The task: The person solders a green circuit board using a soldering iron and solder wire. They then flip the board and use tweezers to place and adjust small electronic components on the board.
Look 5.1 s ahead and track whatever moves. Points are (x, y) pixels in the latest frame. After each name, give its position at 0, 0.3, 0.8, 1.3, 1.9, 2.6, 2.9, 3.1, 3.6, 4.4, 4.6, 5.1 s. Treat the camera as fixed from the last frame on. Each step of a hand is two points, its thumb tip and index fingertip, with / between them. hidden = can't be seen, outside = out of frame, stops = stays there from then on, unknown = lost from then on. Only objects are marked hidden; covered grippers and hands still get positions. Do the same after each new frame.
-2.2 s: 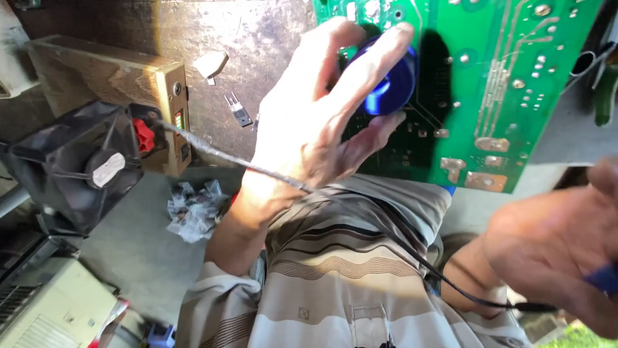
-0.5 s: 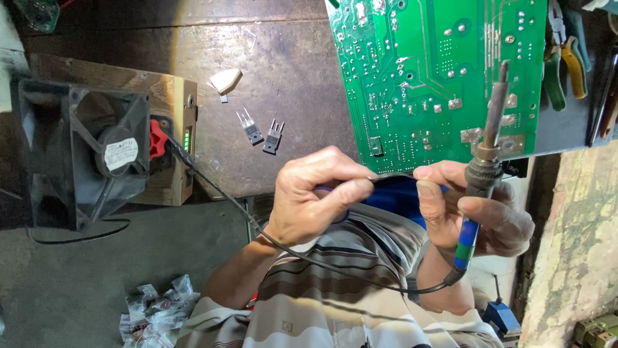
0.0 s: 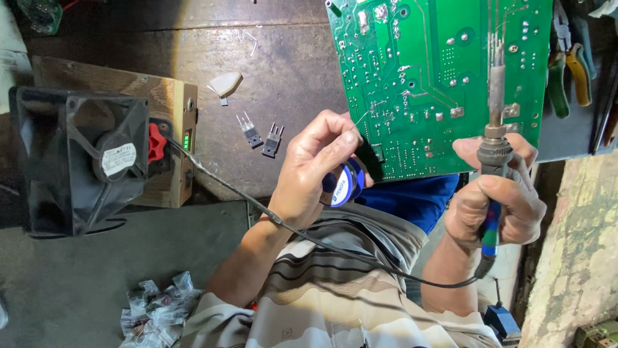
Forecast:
blue solder wire spool: (343, 184) (344, 181) (343, 178) (357, 168) (350, 167) (354, 168) (351, 168) (351, 166) (353, 167) (351, 168) stops
soldering iron with blue handle: (493, 159) (480, 156) (488, 161) (477, 160) (497, 165) (497, 169) (487, 170) (479, 176) (469, 180) (454, 180) (452, 178) (450, 177)
large green circuit board: (441, 77) (441, 77) (468, 85) (488, 96) (485, 100) (488, 108) (481, 106) (482, 105) (488, 106) (489, 110) (473, 105) (480, 108)
left hand: (352, 137)/(351, 145) (350, 138)/(350, 137) (369, 150)/(383, 97) (395, 148)/(415, 104) (382, 147)/(396, 103) (384, 151)/(392, 119) (383, 148)/(391, 104) (385, 149)/(391, 105) (385, 155)/(398, 115) (385, 155)/(389, 134) (374, 153)/(332, 133) (379, 155)/(370, 132)
right hand: (491, 169)/(486, 184) (427, 197)/(466, 182) (405, 182)/(473, 182) (404, 177)/(461, 176) (513, 230)/(492, 187) (512, 223)/(492, 191) (509, 214)/(486, 191) (521, 220)/(492, 196) (522, 209)/(474, 196) (498, 203)/(460, 195) (497, 198)/(457, 190) (497, 195)/(455, 193)

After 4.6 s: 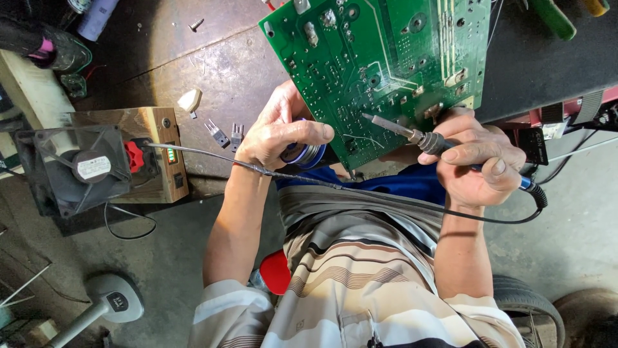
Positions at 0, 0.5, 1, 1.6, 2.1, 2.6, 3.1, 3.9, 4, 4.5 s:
blue solder wire spool: (303, 152) (303, 152) (304, 151) (305, 151) (304, 152) (305, 153) (303, 153) (299, 171) (291, 175) (306, 180)
soldering iron with blue handle: (434, 144) (432, 143) (433, 143) (433, 142) (432, 143) (454, 145) (449, 146) (454, 142) (449, 141) (434, 148)
large green circuit board: (382, 63) (382, 63) (382, 64) (382, 62) (381, 63) (383, 65) (383, 66) (385, 64) (382, 63) (371, 48)
left hand: (328, 133)/(288, 123) (330, 134)/(322, 114) (328, 132)/(286, 125) (327, 134)/(285, 122) (330, 135)/(330, 107) (331, 134)/(322, 113) (326, 134)/(283, 129) (324, 151)/(329, 87) (312, 155)/(301, 96) (330, 164)/(320, 161)
right hand: (489, 157)/(445, 156) (488, 154)/(443, 160) (490, 153)/(447, 160) (490, 149)/(446, 162) (487, 149)/(445, 162) (522, 154)/(468, 160) (513, 158)/(480, 175) (522, 158)/(471, 158) (510, 161)/(469, 149) (474, 161)/(451, 149)

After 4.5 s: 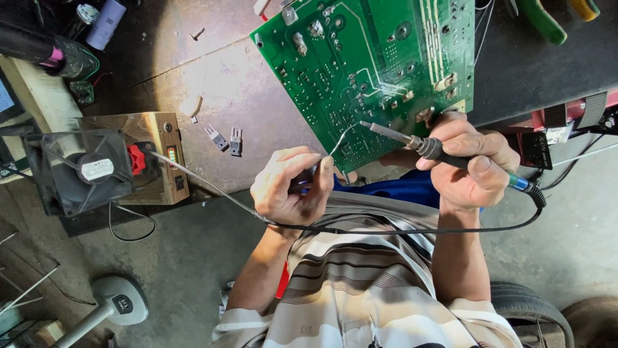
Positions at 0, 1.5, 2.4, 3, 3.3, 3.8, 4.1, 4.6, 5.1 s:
blue solder wire spool: (304, 179) (274, 164) (271, 157) stops
soldering iron with blue handle: (432, 149) (460, 159) (393, 132) (393, 129) stops
left hand: (328, 163)/(318, 160) (276, 128)/(275, 124) (284, 128)/(284, 126) stops
right hand: (471, 161)/(448, 149) (459, 206)/(468, 179) (412, 142)/(417, 129) (415, 133)/(411, 124) (419, 129)/(413, 126) (423, 130)/(415, 128) (422, 130)/(414, 130) (432, 130)/(420, 127) (426, 132)/(417, 129)

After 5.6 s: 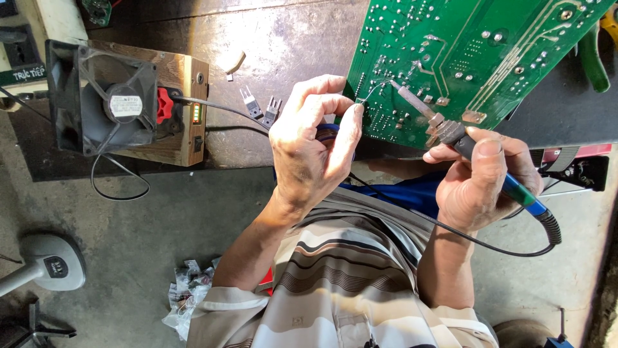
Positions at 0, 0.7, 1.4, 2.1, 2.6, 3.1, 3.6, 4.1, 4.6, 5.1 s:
soldering iron with blue handle: (453, 134) (455, 135) (460, 136) (458, 134) (456, 134) (456, 134) (468, 136) (460, 135) (455, 135) (453, 135)
right hand: (483, 143)/(470, 141) (487, 142)/(470, 141) (500, 143)/(473, 136) (494, 144)/(473, 138) (492, 144)/(472, 140) (495, 144)/(472, 138) (518, 149)/(481, 141) (498, 145)/(476, 134) (490, 144)/(469, 140) (488, 147)/(467, 140)

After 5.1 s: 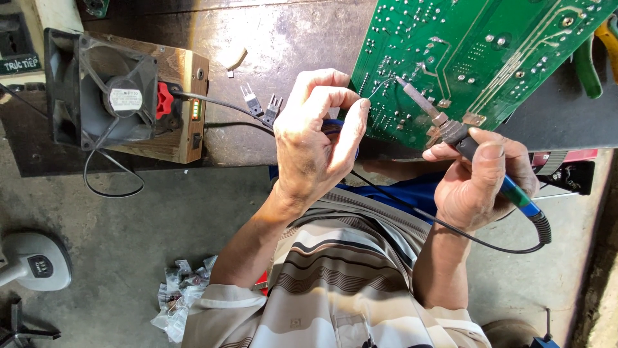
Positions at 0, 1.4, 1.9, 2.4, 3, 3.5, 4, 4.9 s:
blue solder wire spool: (333, 134) (324, 156) (322, 155) (323, 154) (322, 154) (312, 159) (299, 171) (299, 173)
soldering iron with blue handle: (456, 135) (452, 149) (439, 148) (436, 146) (435, 146) (454, 156) (433, 147) (432, 149)
left hand: (361, 103)/(356, 107) (333, 114)/(334, 106) (343, 121)/(345, 122) (344, 121)/(347, 124) (345, 120)/(348, 122) (329, 123)/(328, 121) (319, 140)/(318, 137) (317, 140)/(318, 140)
right hand: (491, 147)/(469, 141) (451, 169)/(469, 160) (436, 158)/(447, 160) (432, 155)/(443, 157) (430, 157)/(443, 157) (452, 172)/(467, 170) (429, 160)/(442, 158) (426, 161)/(440, 159)

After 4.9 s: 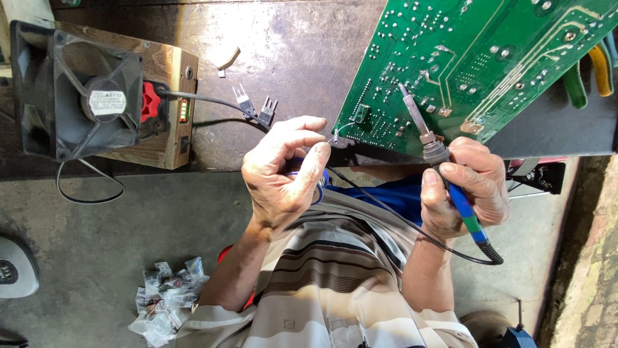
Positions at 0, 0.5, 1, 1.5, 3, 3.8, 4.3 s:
blue solder wire spool: (304, 180) (305, 181) (306, 186) (313, 182) (299, 198) (292, 200) (293, 199)
soldering iron with blue handle: (436, 156) (459, 161) (456, 153) (451, 150) (471, 163) (495, 169) (524, 169)
left hand: (322, 146)/(324, 145) (321, 146)/(323, 145) (321, 151)/(323, 150) (336, 150)/(332, 128) (307, 159)/(305, 144) (308, 177)/(309, 177) (311, 179)/(311, 176)
right hand: (430, 168)/(446, 166) (468, 182)/(475, 176) (477, 173)/(475, 159) (470, 171)/(471, 155) (506, 179)/(488, 167) (457, 195)/(493, 192) (506, 211)/(526, 192)

